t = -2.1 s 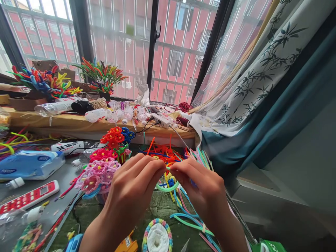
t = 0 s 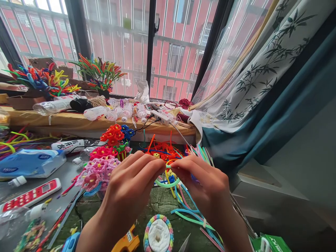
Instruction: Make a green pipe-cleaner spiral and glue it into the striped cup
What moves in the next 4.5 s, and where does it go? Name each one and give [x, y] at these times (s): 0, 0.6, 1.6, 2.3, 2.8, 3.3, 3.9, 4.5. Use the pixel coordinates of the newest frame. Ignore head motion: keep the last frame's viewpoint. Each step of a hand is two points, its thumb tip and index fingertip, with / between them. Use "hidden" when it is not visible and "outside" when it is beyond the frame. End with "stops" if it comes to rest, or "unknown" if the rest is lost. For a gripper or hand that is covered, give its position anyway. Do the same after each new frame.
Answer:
left hand: [161, 165]/[166, 172] [161, 166]/[166, 172] [152, 167]/[165, 172] [157, 167]/[164, 171] [155, 166]/[163, 171] [160, 165]/[162, 172] stops

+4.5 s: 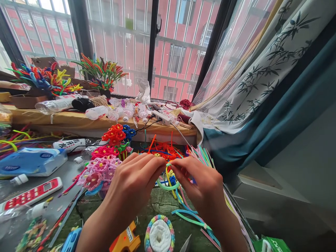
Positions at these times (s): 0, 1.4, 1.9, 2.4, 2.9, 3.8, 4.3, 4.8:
light green pipe cleaner: [169, 188] [171, 192] [169, 186] [168, 184] [168, 188] [167, 192] [165, 195] [165, 188]
left hand: [163, 165]/[165, 170] [161, 170]/[166, 165] [162, 165]/[164, 168] [162, 165]/[165, 165] [159, 171]/[167, 169] [157, 172]/[164, 171] [157, 172]/[163, 172] [160, 164]/[163, 166]
right hand: [174, 168]/[170, 168] [174, 171]/[169, 171] [175, 166]/[172, 166] [175, 167]/[170, 169] [173, 170]/[166, 170] [171, 170]/[168, 172] [169, 171]/[170, 179] [174, 166]/[173, 172]

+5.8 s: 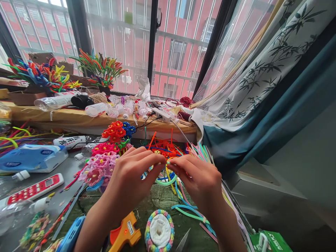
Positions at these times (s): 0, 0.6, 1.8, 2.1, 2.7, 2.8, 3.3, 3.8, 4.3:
light green pipe cleaner: [165, 183] [166, 187] [162, 176] [164, 177] [163, 178] [164, 175] [162, 169] [164, 175] [170, 158]
left hand: [163, 163]/[165, 167] [163, 164]/[165, 168] [163, 157]/[163, 158] [164, 157]/[165, 158] [163, 156]/[164, 157] [159, 153]/[159, 152] [158, 151]/[157, 156] [161, 154]/[159, 161] [171, 163]/[170, 161]
right hand: [171, 165]/[168, 167] [170, 167]/[166, 166] [171, 159]/[170, 163] [172, 159]/[173, 167] [173, 160]/[171, 168] [173, 158]/[173, 167] [175, 153]/[174, 161] [177, 162]/[174, 166] [177, 157]/[178, 164]

